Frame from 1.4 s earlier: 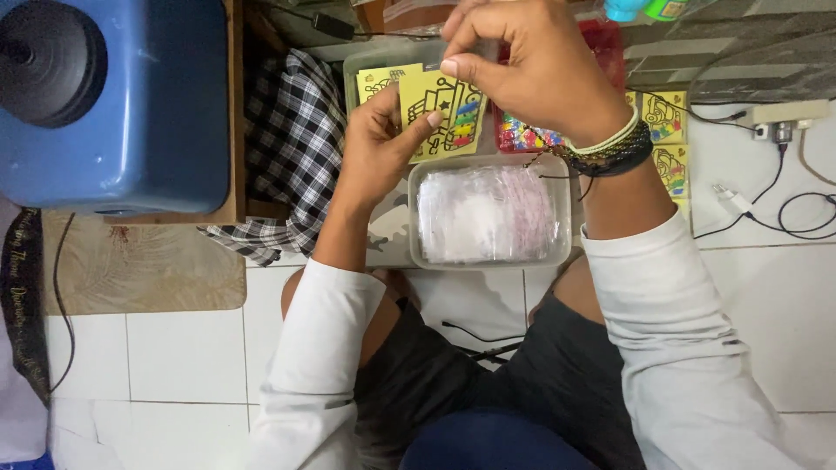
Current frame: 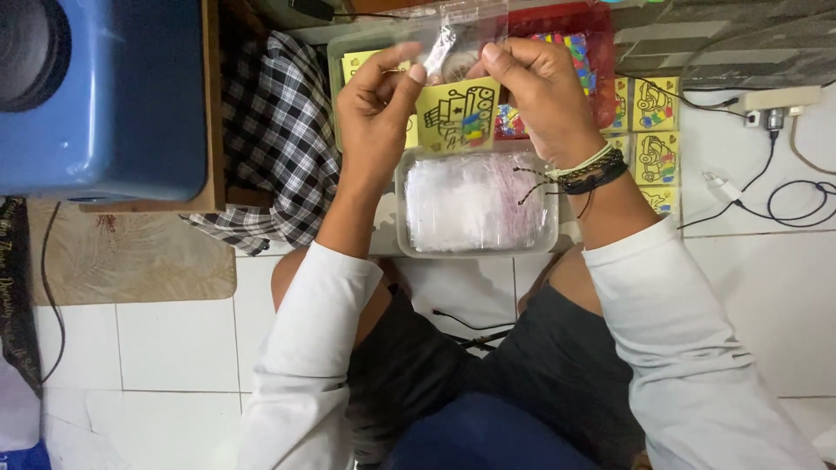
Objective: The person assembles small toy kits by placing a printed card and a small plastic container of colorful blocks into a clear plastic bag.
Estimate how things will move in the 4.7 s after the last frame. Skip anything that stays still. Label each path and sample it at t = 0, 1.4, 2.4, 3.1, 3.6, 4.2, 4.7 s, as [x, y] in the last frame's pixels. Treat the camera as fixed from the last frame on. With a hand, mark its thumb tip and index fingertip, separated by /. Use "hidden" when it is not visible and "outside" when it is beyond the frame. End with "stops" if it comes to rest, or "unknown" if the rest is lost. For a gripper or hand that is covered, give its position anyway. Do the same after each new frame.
bagged toy kit with yellow vehicle card: [457, 114] [430, 108] [440, 109] [436, 86] [467, 85] [678, 135] [635, 173]
left hand: [419, 74]/[419, 50] [413, 91]/[408, 69] [407, 91]/[399, 87] [406, 84]/[399, 82] [423, 95]/[423, 87] [425, 120]/[423, 100] [433, 144]/[436, 126]
right hand: [490, 56]/[473, 73] [462, 89]/[459, 69] [465, 101]/[459, 54] [472, 77]/[473, 68] [497, 86]/[499, 77] [730, 148]/[739, 141] [645, 176]/[650, 172]

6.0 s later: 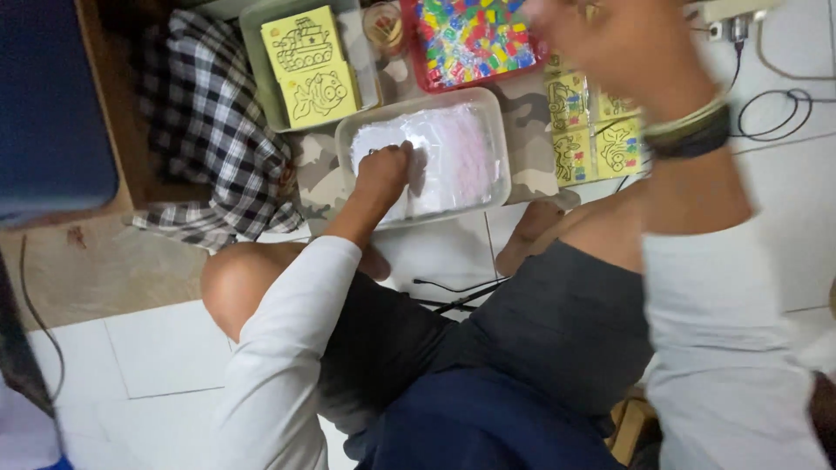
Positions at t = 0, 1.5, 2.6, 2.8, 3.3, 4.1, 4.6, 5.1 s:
yellow card with fish drawing: [320, 95] [320, 95] [320, 95] [320, 95] [320, 95] [319, 98] outside outside
clear plastic bag: hidden [376, 40] [327, 87] [243, 77] [190, 75] [188, 90] [204, 39] [366, 47]
left hand: [400, 176]/[405, 152] [388, 120]/[370, 42] [325, 76]/[324, 55] [229, 52]/[215, 37] [176, 68]/[167, 52] [170, 66]/[160, 51] [219, 65]/[210, 44] [360, 85]/[363, 67]

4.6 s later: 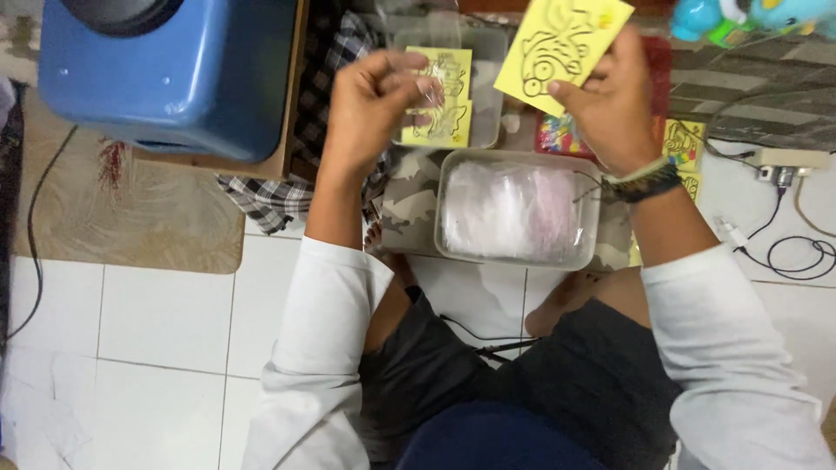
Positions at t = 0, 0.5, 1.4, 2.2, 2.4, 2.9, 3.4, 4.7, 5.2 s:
yellow card with fish drawing: [562, 50] [680, 32] [652, 47] [578, 105] [573, 116] [548, 150] [555, 134] [502, 104] [498, 90]
clear plastic bag: [425, 59] [557, 111] [567, 122] [566, 109] [566, 110] [549, 136] [558, 113] [503, 83] [501, 64]
left hand: [428, 84]/[424, 63] [540, 139]/[543, 125] [560, 148]/[565, 128] [549, 134]/[552, 122] [552, 131]/[554, 120] [552, 133]/[556, 118] [540, 139]/[546, 119] [497, 107]/[492, 89] [493, 95]/[488, 74]
right hand: [556, 89]/[587, 32] [647, 79]/outside [627, 88]/[715, 4] [612, 88]/[630, 68] [610, 89]/[616, 78] [578, 122]/[584, 113] [592, 102]/[596, 103] [603, 118]/[595, 93] [604, 111]/[601, 108]

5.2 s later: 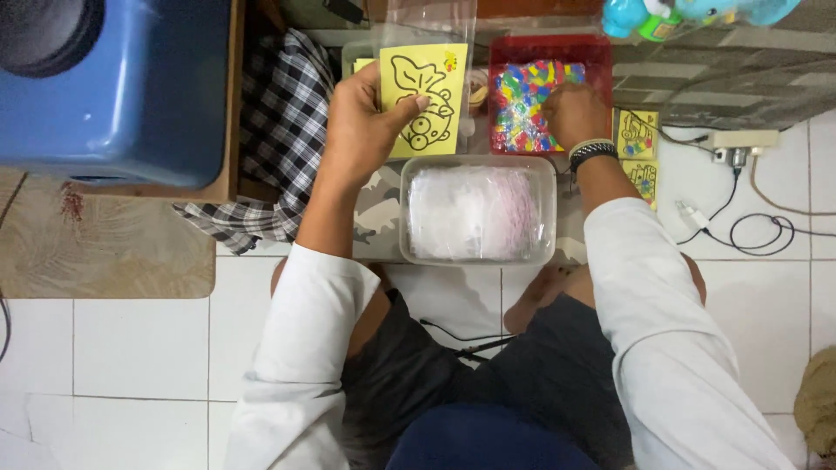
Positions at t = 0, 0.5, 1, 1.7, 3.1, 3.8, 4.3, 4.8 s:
yellow card with fish drawing: [423, 99] [421, 102] [433, 98] [467, 100] [487, 118] [496, 99] [492, 91] [424, 66]
clear plastic bag: [426, 73] [419, 71] [432, 70] [476, 69] [501, 95] [511, 83] [504, 77] [428, 62]
small pack of colorful blocks: hidden hidden hidden [604, 37] [531, 72] [528, 77] [510, 90] [439, 69]
left hand: [422, 103]/[415, 84] [421, 102]/[414, 83] [436, 102]/[432, 85] [460, 106]/[461, 80] [487, 125]/[475, 118] [488, 125]/[493, 103] [485, 119]/[489, 98] [427, 80]/[424, 61]
right hand: [550, 110]/[548, 108] [585, 70]/[580, 68] [553, 108]/[553, 99] [615, 20]/[623, 0] [533, 71]/[526, 48] [546, 49]/[543, 42] [552, 45]/[552, 50] [518, 43]/[523, 39]

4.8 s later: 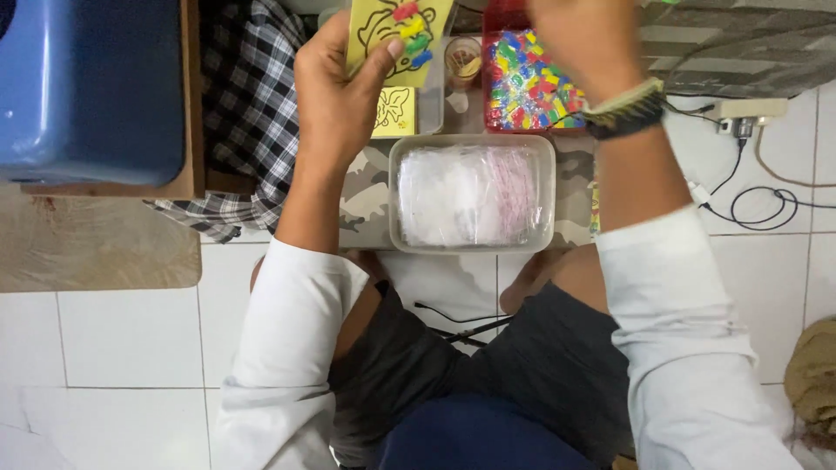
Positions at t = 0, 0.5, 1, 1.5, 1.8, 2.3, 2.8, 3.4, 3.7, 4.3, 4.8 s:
yellow card with fish drawing: [396, 31] [377, 13] [372, 13] [375, 14] [367, 21] [367, 10] [456, 57] [467, 71] stops
clear plastic bag: [400, 26] [380, 2] outside [376, 6] [369, 17] outside [478, 21] [490, 42] [488, 45] [480, 46] [479, 49]
small pack of colorful blocks: [413, 34] [388, 35] [384, 36] [392, 34] [386, 34] [383, 29] [463, 70] [472, 88] [480, 95] stops
thin wooden stick: hidden hidden hidden hidden hidden [465, 3] outside [511, 33] [493, 45] [470, 58] [472, 52]
left hand: [400, 47]/[396, 25] [371, 47]/[365, 18] [366, 49]/[360, 18] [372, 47]/[369, 27] [370, 46]/[365, 27] [368, 42]/[361, 11] [443, 77]/[438, 61] [453, 99]/[453, 79] [462, 102]/[464, 80] [462, 85]/[462, 75] [462, 94]/[461, 76]
right hand: [506, 1]/outside [469, 58]/[478, 47] [469, 47]/[472, 51] [459, 42]/[459, 40] [463, 44]/[463, 49] outside outside [531, 9]/[531, 10] [514, 16]/[518, 16] [516, 37]/outside [506, 13]/[507, 3]

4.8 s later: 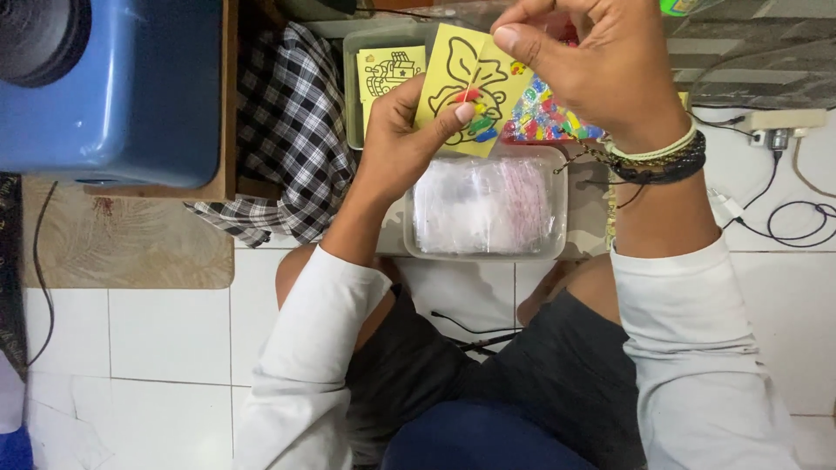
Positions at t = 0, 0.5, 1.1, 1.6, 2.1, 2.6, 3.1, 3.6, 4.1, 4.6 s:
yellow card with fish drawing: [473, 91] [474, 88] [459, 85] [455, 115] [496, 127] [496, 132] [479, 115] [478, 115] [478, 119] [483, 125]
clear plastic bag: [479, 73] [479, 73] [461, 74] [458, 95] [502, 95] [504, 101] [486, 90] [483, 92] [480, 112] [483, 123]
small pack of colorful blocks: [478, 116] [469, 135] [460, 131] [455, 144] [495, 150] [491, 163] [475, 146] [475, 139] [478, 137] [484, 159]
left hand: [465, 114]/[465, 97] [452, 96]/[464, 95] [440, 93]/[446, 76] [435, 79]/[445, 78] [457, 86]/[444, 41] [481, 116]/[491, 88] [461, 99]/[466, 69] [461, 102]/[462, 73] [457, 101]/[455, 91] [455, 110]/[453, 96]
right hand: [501, 41]/[502, 31] [514, 22]/[523, 24] [492, 52]/[494, 36] [500, 69]/[495, 73] [546, 84]/[531, 95] [556, 76]/[544, 87] [517, 104]/[532, 58] [520, 99]/[523, 76] [517, 101]/[523, 92] [523, 93]/[530, 86]

